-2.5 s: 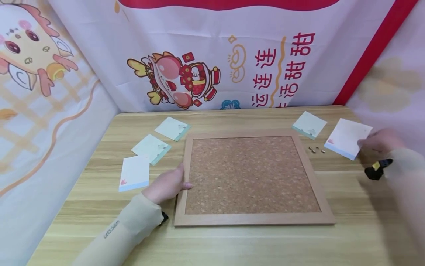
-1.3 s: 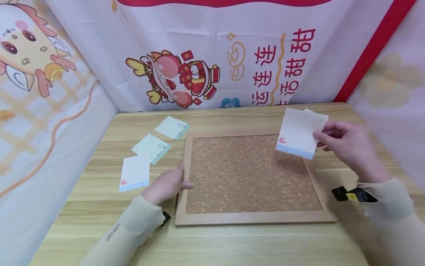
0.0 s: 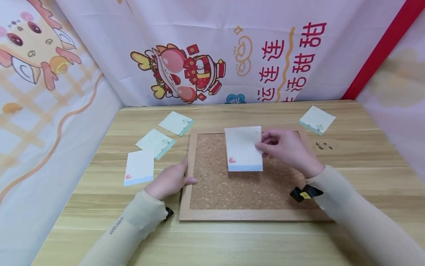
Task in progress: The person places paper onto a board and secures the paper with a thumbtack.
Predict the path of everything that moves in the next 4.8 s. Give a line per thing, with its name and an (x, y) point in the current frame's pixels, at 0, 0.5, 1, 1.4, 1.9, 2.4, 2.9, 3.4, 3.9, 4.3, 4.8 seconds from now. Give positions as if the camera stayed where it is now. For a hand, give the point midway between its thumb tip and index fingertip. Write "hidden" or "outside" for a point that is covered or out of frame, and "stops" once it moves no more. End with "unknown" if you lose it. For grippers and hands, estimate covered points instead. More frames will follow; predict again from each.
white note paper with blue border: (244, 149) (216, 145) (209, 147) stops
right hand: (253, 146) (225, 144) (217, 146) (217, 147) (217, 147) (216, 147) (217, 148) (216, 149) (217, 149) (218, 148) (215, 143)

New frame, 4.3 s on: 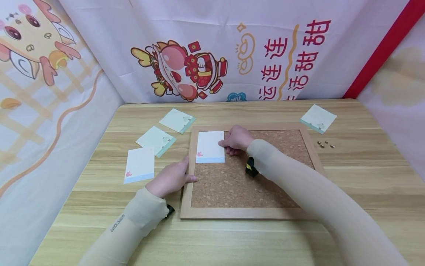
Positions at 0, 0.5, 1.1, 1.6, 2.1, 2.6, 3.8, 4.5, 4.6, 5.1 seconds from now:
small brass thumbtack: (332, 146) (332, 146) (332, 146) (332, 146) (332, 146) (332, 146) (336, 146) (298, 137) (290, 140) (269, 157)
left hand: (194, 166) (194, 165) (198, 147) (202, 144) stops
right hand: (219, 147) (217, 141) (217, 144) (224, 141) (279, 118) (329, 135) (331, 146) (295, 140) (286, 143) (265, 160)

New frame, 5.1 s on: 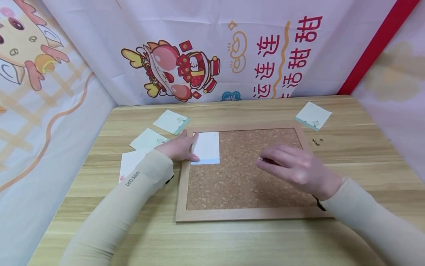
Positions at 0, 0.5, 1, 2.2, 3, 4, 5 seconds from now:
small brass thumbtack: (260, 159) (248, 174) (237, 162) (203, 136) stops
right hand: (257, 161) (249, 182) (238, 165) (202, 136) stops

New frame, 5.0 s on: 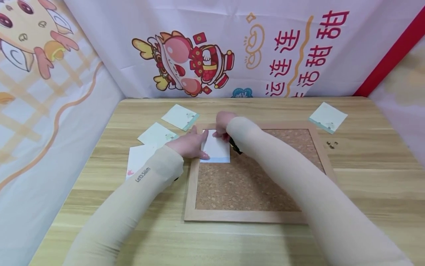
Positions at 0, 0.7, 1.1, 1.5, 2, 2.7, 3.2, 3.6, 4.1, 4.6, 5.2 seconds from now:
pale green note paper: (328, 117) (328, 117) (328, 117) (328, 117) (328, 117) (330, 118) (327, 119) (328, 118) (342, 104) (354, 101) (325, 121)
right hand: (213, 134) (217, 130) (257, 99) (319, 87) (351, 120) (344, 125) (334, 122) (333, 122) (348, 107) (359, 101) (335, 123)

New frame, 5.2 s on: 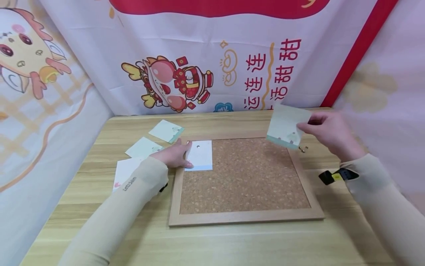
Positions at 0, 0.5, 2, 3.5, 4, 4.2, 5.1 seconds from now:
pale green note paper: (288, 126) (260, 147) (241, 166) (232, 152) stops
left hand: (190, 152) (190, 152) (184, 160) (207, 156) (216, 152) (218, 152) (220, 152)
right hand: (295, 127) (266, 145) (247, 160) (238, 150) stops

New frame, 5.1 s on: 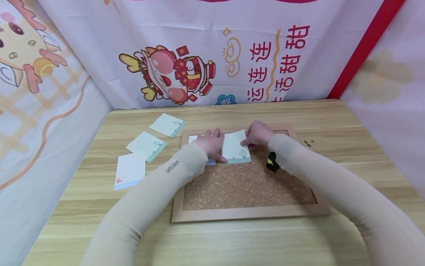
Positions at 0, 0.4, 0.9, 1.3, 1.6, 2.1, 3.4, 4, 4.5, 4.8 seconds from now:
small brass thumbtack: (313, 141) (313, 141) (313, 141) (313, 141) (313, 141) (311, 138) (312, 137) (313, 136) (315, 136) (305, 129)
right hand: (240, 143) (243, 140) (286, 114) (311, 129) (309, 139) (307, 141) (307, 137) (309, 136) (311, 136) (300, 130)

